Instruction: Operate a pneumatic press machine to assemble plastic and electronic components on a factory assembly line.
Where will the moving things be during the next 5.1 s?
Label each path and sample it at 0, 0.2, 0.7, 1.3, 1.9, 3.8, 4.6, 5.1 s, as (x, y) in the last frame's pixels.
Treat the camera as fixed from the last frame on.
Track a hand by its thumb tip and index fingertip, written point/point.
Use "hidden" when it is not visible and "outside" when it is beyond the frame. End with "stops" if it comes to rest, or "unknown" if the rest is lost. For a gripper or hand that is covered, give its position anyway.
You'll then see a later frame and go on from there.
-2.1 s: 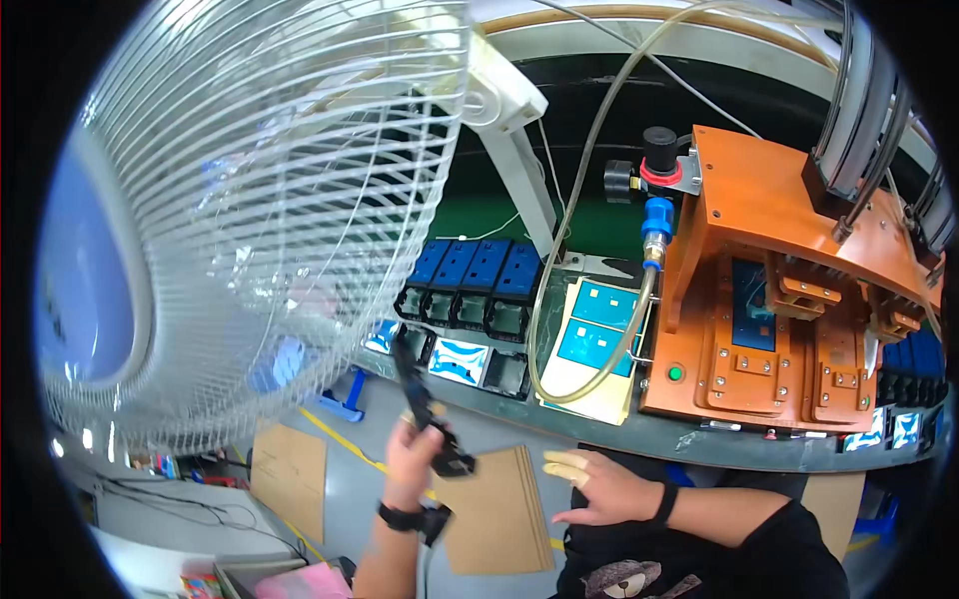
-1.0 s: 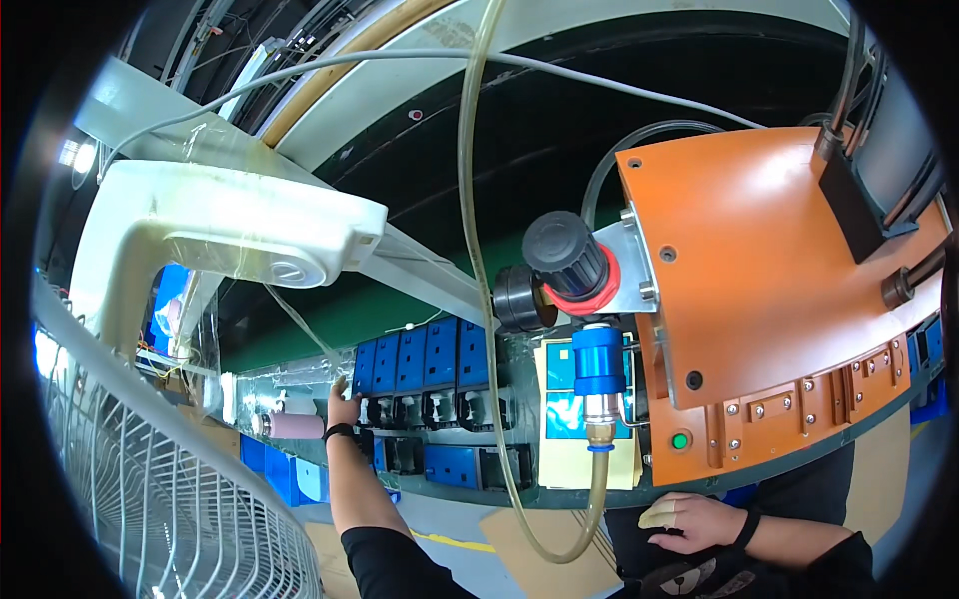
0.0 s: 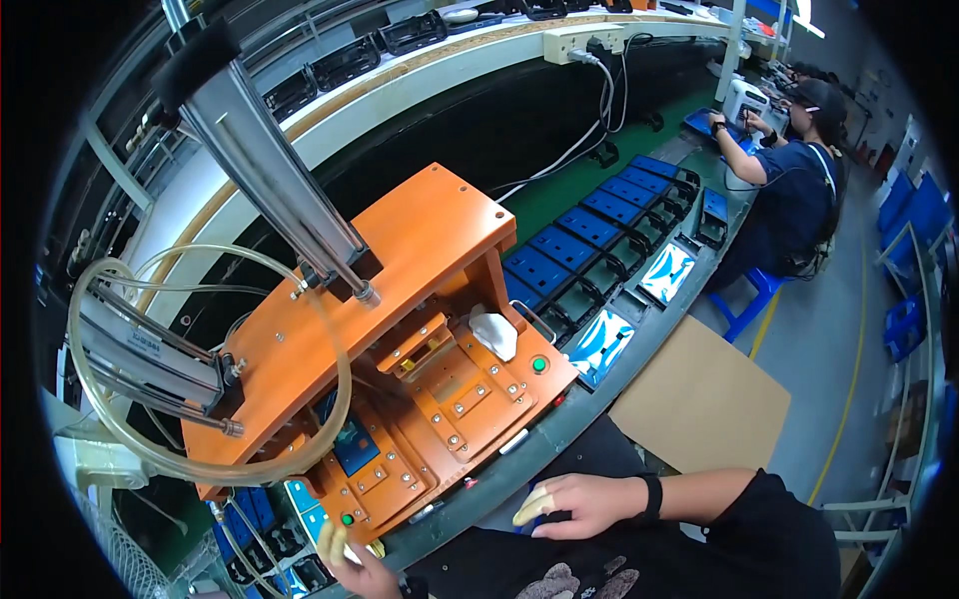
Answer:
black plastic housing with handle frame: (602, 153) (602, 153) (602, 153) (602, 153) (602, 153) (529, 477) (356, 479) (360, 480)
left hand: (350, 544)/(338, 529) (343, 503)/(335, 486) (342, 495)/(332, 477) (345, 497)/(336, 475) (357, 507)/(339, 488) (541, 578)/(492, 540) (373, 510)/(349, 468) (371, 531)/(328, 489)
right hand: (542, 534)/(522, 522) (563, 517)/(546, 506) (556, 528)/(541, 518) (583, 491)/(570, 477) (618, 212)/(621, 184) (609, 530)/(542, 501) (506, 519)/(484, 520) (511, 544)/(493, 536)

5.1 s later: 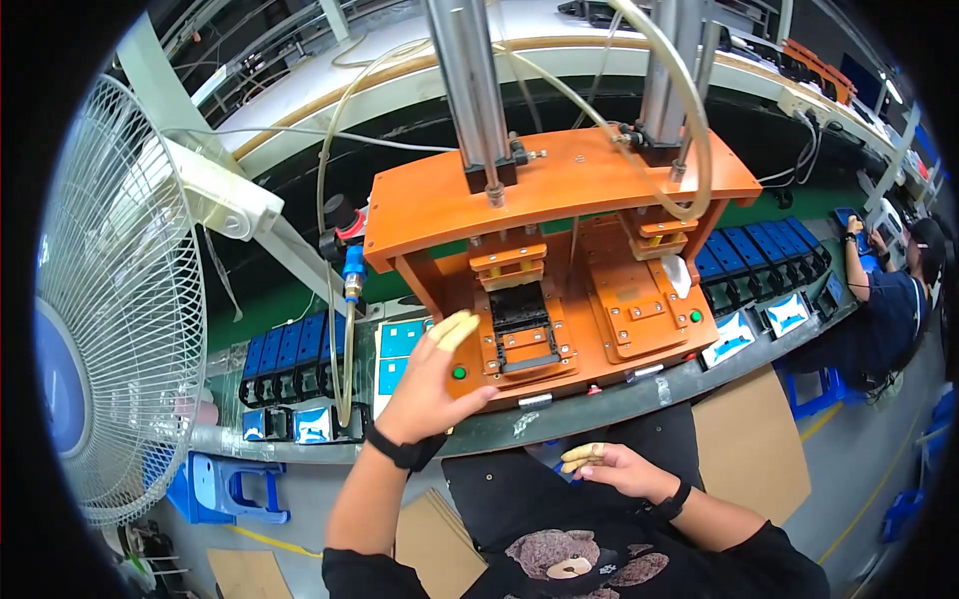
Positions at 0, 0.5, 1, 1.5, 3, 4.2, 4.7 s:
black plastic housing with handle frame: (523, 325) (523, 325) (523, 325) (523, 325) (683, 416) (378, 515) (213, 377)
blue adhesive film panel: (394, 376) (394, 376) (414, 374) (360, 355) (498, 295) (517, 298) (517, 298)
left hand: (484, 391)/(472, 330) (478, 421)/(464, 376) (444, 396)/(430, 374) (331, 360)/(330, 360) (461, 272)/(458, 246) (383, 535)/(409, 505) (226, 395)/(205, 393)
right hand: (584, 471)/(567, 458) (547, 482)/(532, 463) (484, 487)/(466, 463) (458, 469)/(436, 432) (768, 394)/(753, 397) (457, 535)/(434, 521) (515, 456)/(510, 450)

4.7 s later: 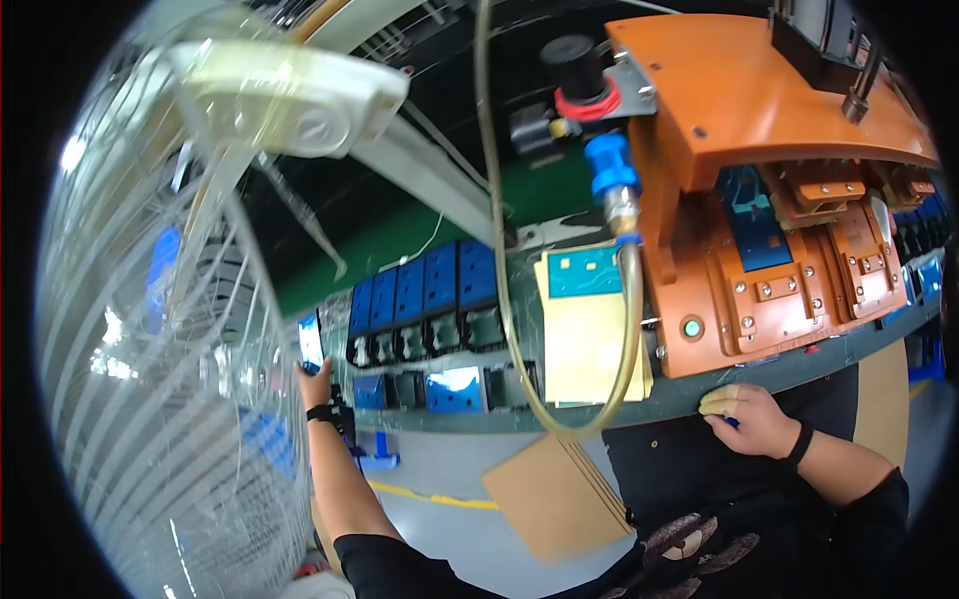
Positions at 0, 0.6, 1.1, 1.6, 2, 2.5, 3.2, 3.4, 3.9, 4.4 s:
black plastic housing with handle frame: (310, 344) (333, 322) (342, 320) stops
black plastic housing with handle frame: hidden hidden hidden hidden hidden (886, 142) (910, 170) hidden (885, 360) (800, 282)
left hand: (329, 357)/(302, 359) (340, 339)/(321, 337) (323, 331)/(313, 335) (494, 445)/(490, 443) (683, 394)/(686, 383) (715, 318)/(702, 291) (671, 331)/(677, 302) (738, 363)/(730, 323) (804, 445)/(836, 386) (739, 326)/(762, 261)
right hand: (712, 420)/(709, 413) (730, 410)/(727, 398) (729, 405)/(724, 388) (777, 442)/(769, 426) (874, 396)/(870, 375) (869, 160)/(875, 148) (913, 187)/(907, 195) (947, 299)/(937, 297) (854, 415)/(801, 388) (805, 418)/(782, 401)

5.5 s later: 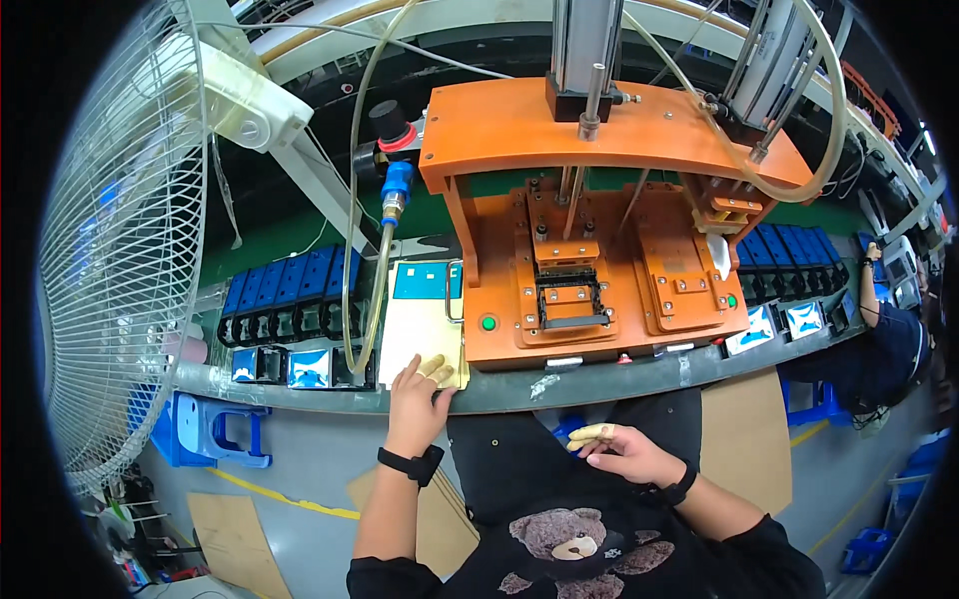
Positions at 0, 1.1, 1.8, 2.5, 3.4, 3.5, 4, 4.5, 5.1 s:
black plastic housing with handle frame: (569, 292) (569, 292) (569, 292) (569, 292) (568, 265) (595, 269) (814, 396) (798, 430) (749, 433)
blue adhesive film panel: (426, 280) (445, 395) (552, 399) (610, 447) (553, 419) (551, 368) (553, 262) (565, 240) (565, 240)
pale yellow backing sheet: (423, 325) (460, 431) (563, 434) (667, 507) hidden hidden hidden hidden hidden
left hand: (450, 391)/(448, 373) (499, 499)/(496, 488) (524, 439)/(521, 429) (545, 436)/(547, 426) (492, 387)/(493, 376) (479, 340)/(482, 332) (499, 220)/(502, 198) (496, 216)/(498, 197) (482, 253)/(482, 225)
right hand: (588, 461)/(573, 437) (476, 414)/(469, 406) (585, 439)/(579, 428) (680, 525)/(672, 521) (590, 340)/(564, 316) (615, 329)/(596, 305) (834, 445)/(835, 430) (789, 471)/(788, 462) (730, 452)/(732, 450)

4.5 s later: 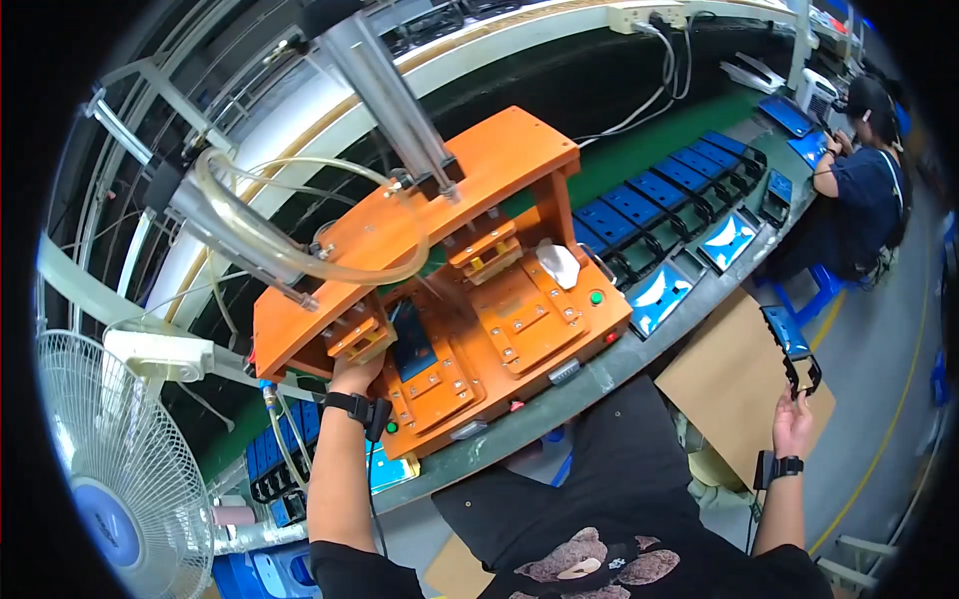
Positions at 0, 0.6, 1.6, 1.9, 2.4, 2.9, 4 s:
black plastic housing with handle frame: (790, 346) (747, 371) (711, 368) (709, 374) stops
left hand: (378, 333)/(374, 317) (370, 374)/(365, 351) (363, 428)/(351, 409) (360, 428)/(349, 409) (357, 428)/(348, 407) (361, 424)/(339, 410) (382, 415)/(369, 399)
right hand: (802, 390)/(798, 381) (738, 399)/(739, 396) (709, 391)/(717, 394) (702, 399)/(710, 402) (717, 422)/(738, 407) (717, 456)/(723, 435) (689, 434)/(700, 421)

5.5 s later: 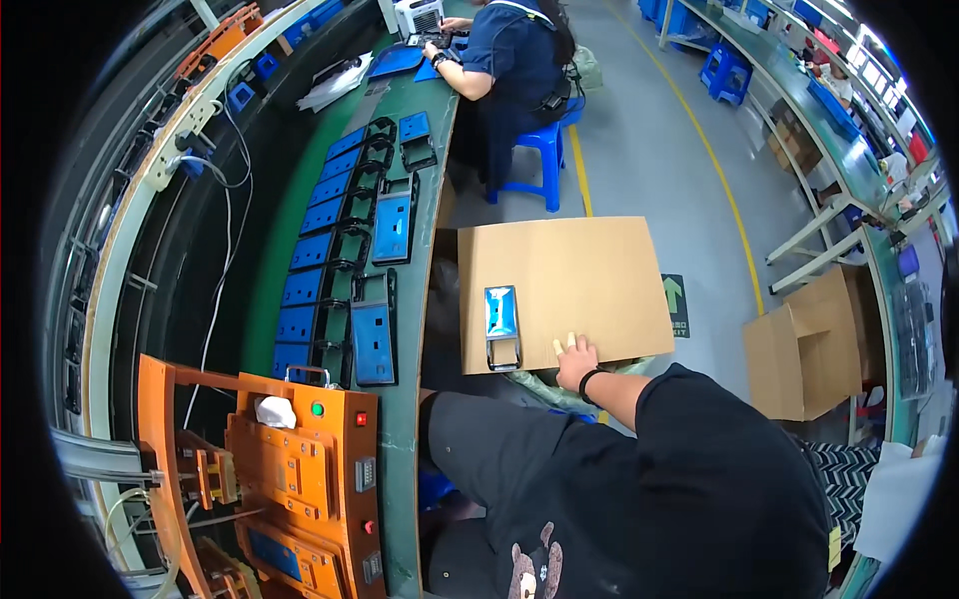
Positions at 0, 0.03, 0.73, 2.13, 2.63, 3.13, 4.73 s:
right hand: (562, 374)/(560, 344) (562, 374)/(560, 344) (578, 371)/(572, 343) (617, 358)/(620, 340) (624, 355)/(627, 339) (638, 352)/(641, 336) (514, 344)/(530, 343)

